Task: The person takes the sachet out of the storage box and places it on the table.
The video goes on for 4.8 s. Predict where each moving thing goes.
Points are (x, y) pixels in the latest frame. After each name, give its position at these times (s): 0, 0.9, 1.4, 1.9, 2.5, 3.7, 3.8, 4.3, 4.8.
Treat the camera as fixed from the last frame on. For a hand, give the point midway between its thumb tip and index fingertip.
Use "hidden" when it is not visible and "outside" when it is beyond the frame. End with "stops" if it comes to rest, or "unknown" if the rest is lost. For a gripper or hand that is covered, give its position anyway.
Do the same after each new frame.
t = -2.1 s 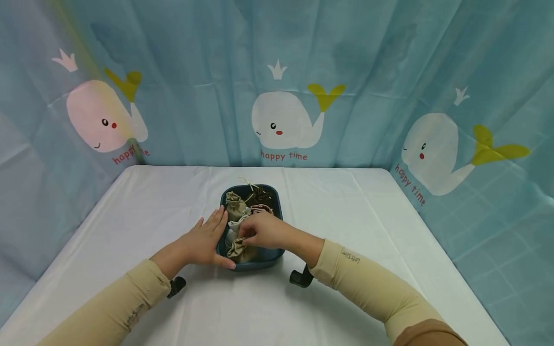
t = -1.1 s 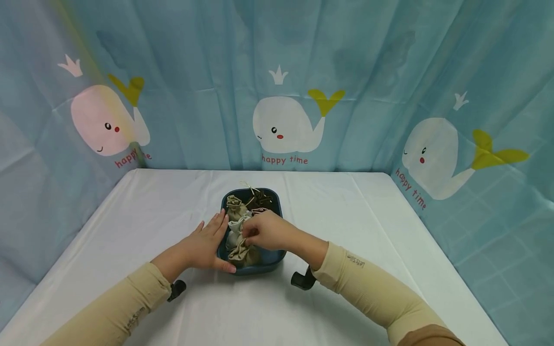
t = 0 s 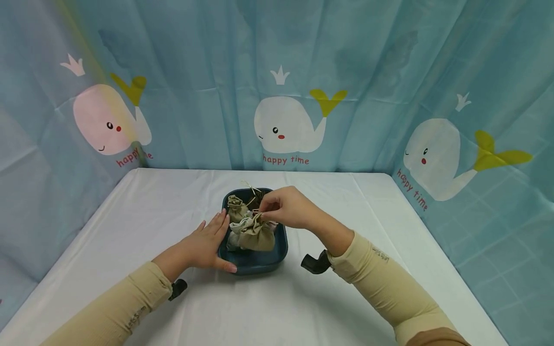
khaki drawstring sachet: (258, 235) (287, 208) (309, 197) (320, 196) (328, 198) (328, 205) stops
right hand: (254, 219) (288, 190) (312, 180) (325, 179) (334, 183) (333, 192) (333, 191) (338, 185) (332, 181)

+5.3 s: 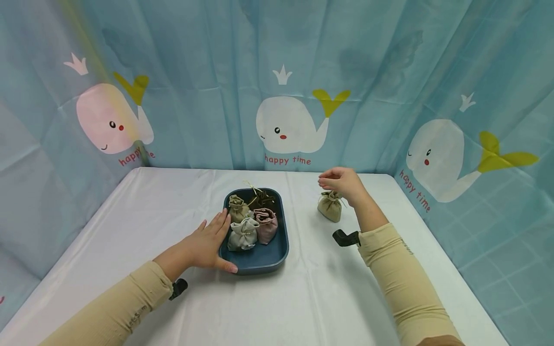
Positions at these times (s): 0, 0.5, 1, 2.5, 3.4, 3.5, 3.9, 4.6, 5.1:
pink drawstring sachet: (266, 226) (266, 226) (266, 226) (265, 226) (267, 223) (267, 222) (269, 218) (277, 207) (289, 197)
right hand: (315, 179) (292, 186) (274, 201) (262, 216) (264, 208) (264, 207) (267, 202) (279, 190) (293, 180)

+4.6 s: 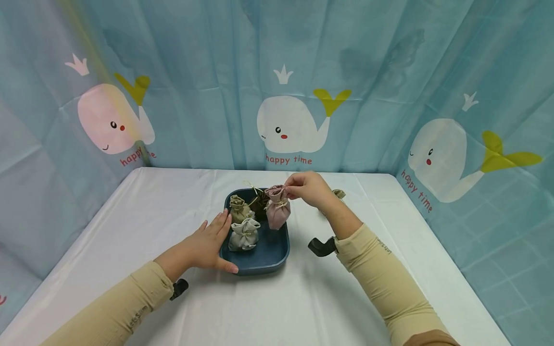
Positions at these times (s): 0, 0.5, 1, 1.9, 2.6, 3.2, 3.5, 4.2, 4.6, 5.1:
pink drawstring sachet: (278, 208) (290, 197) (304, 191) (307, 196) stops
right hand: (279, 190) (294, 180) (306, 174) (311, 182) (313, 187) (315, 181) (314, 178) (283, 184) (263, 199) (249, 212)

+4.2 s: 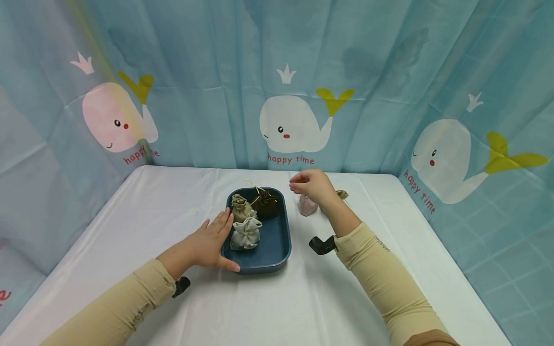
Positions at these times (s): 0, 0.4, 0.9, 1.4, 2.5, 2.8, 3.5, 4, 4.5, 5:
off-white drawstring sachet: (247, 234) (247, 234) (247, 234) (247, 234) (250, 231) (250, 228) (255, 217) (270, 206) (288, 200) (303, 199)
right hand: (285, 184) (264, 198) (250, 212) (245, 224) (248, 225) (250, 221) (257, 210) (271, 198) (290, 193) (308, 191)

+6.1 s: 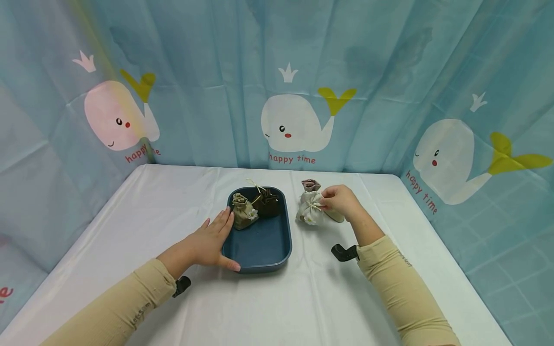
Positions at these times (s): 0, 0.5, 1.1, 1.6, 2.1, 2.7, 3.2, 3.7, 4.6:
right hand: (314, 203) (315, 206) (315, 202) (317, 195) (308, 190) (282, 192) (261, 196) (247, 197) (234, 200)

